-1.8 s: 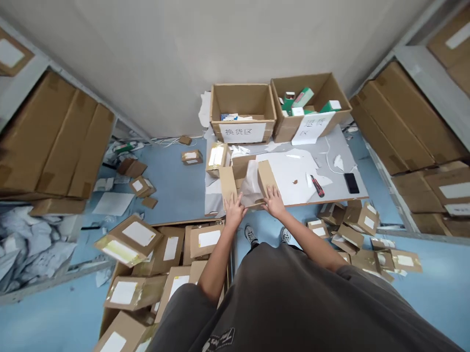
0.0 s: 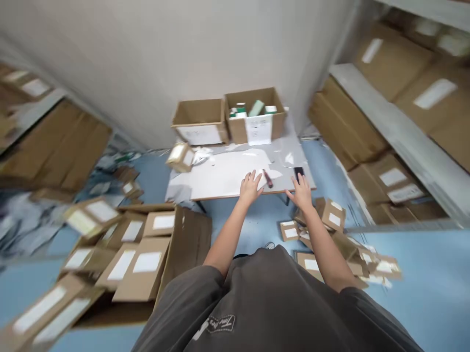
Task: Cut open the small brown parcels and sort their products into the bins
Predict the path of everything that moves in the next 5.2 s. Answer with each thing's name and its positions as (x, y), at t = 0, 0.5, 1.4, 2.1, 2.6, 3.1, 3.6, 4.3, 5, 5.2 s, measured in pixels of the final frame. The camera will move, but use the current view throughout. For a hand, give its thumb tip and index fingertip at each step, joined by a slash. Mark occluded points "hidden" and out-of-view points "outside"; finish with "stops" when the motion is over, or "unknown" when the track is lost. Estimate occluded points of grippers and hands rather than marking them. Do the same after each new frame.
small taped brown parcel with white labels: (48, 313) (48, 313) (67, 309) (50, 304) (146, 196) (218, 171) stops
left hand: (262, 188)/(261, 175) (124, 263)/(109, 256) (58, 341)/outside (32, 343)/outside (135, 218)/(114, 212) (205, 180)/(200, 168) (206, 179)/(200, 170) (214, 179)/(207, 173) (211, 187)/(212, 178) (211, 185)/(212, 177)
right hand: (287, 190)/(291, 177) (162, 226)/(157, 212) (95, 292)/(81, 289) (78, 293)/(58, 291) (165, 203)/(154, 192) (224, 183)/(224, 172) (220, 187)/(224, 176) (224, 176)/(227, 172) (220, 185)/(221, 175) (220, 184)/(221, 174)

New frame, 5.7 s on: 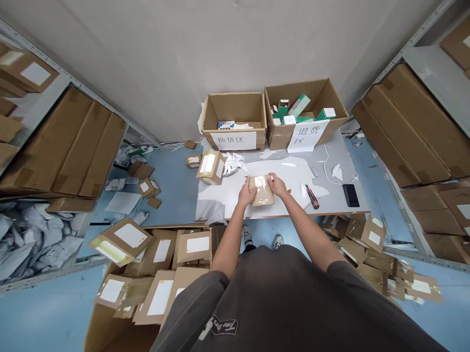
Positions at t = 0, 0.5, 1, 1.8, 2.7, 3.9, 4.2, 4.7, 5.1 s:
left hand: (256, 187)/(250, 177) (259, 201)/(255, 186) (255, 185)/(254, 176) (263, 206)/(260, 191) (258, 178)/(253, 171) (256, 186)/(252, 176) (262, 211)/(255, 193) (263, 206)/(259, 191) (256, 204)/(248, 192)
right hand: (268, 179)/(268, 175) (271, 198)/(272, 184) (269, 183)/(269, 174) (276, 205)/(275, 189) (272, 173)/(271, 165) (271, 183)/(272, 174) (271, 202)/(276, 190) (268, 203)/(268, 191) (261, 208)/(254, 198)

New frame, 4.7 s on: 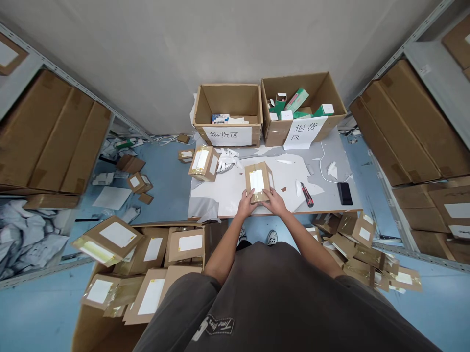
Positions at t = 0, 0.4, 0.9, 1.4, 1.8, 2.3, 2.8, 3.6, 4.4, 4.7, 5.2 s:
red and black utility knife: (307, 195) (307, 195) (307, 195) (307, 195) (307, 195) (307, 195) (307, 195) (307, 195) (309, 190) (304, 190) (279, 178)
left hand: (257, 204)/(253, 189) (251, 202)/(243, 189) (250, 203)/(249, 190) (252, 203)/(244, 190) (251, 204)/(249, 190) (253, 204)/(246, 192) (249, 207)/(248, 192) (247, 206)/(242, 194) (252, 195)/(246, 186) (251, 197)/(245, 187) (243, 174)/(241, 164)
right hand: (262, 202)/(262, 190) (256, 207)/(248, 196) (262, 202)/(261, 191) (251, 204)/(243, 194) (261, 204)/(259, 191) (254, 204)/(247, 197) (264, 205)/(263, 193) (250, 206)/(243, 197) (309, 199)/(310, 192) (304, 197)/(307, 194) (275, 182)/(280, 176)

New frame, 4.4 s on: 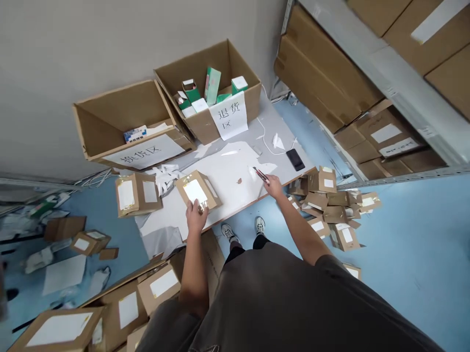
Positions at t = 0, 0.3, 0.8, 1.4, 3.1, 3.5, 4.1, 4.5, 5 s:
small taped brown parcel with white labels: (198, 193) (199, 194) (200, 195) (196, 209) (194, 202) (190, 203) (191, 209) stops
red and black utility knife: (261, 175) (261, 174) (224, 178) (184, 200) (232, 221) (229, 215) (223, 204) stops
left hand: (206, 208)/(197, 200) (206, 209)/(197, 202) (185, 190)/(181, 180) (180, 209)/(173, 203) (191, 210)/(172, 202) (200, 220)/(205, 203) (206, 217)/(205, 204) stops
right hand: (265, 183)/(265, 175) (264, 181)/(265, 176) (220, 185)/(226, 175) (188, 203)/(181, 195) (238, 223)/(231, 216) unknown

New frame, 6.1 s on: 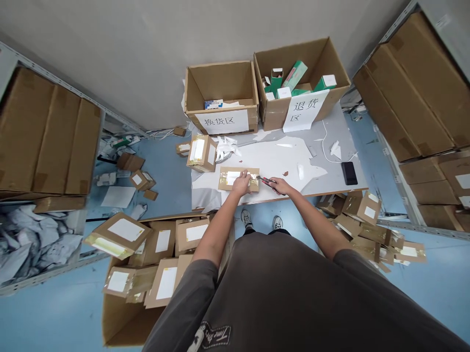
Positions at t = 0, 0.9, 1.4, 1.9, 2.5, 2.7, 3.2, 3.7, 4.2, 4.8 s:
left hand: (249, 194)/(251, 180) (247, 178)/(251, 171) stops
right hand: (268, 184)/(267, 185) (276, 177)/(274, 182) (266, 186)/(265, 181) (268, 185)/(267, 180) (267, 184)/(266, 180) (267, 184)/(265, 180) (266, 184)/(265, 181) (266, 184)/(264, 181) (269, 184)/(267, 180) (270, 185)/(268, 181)

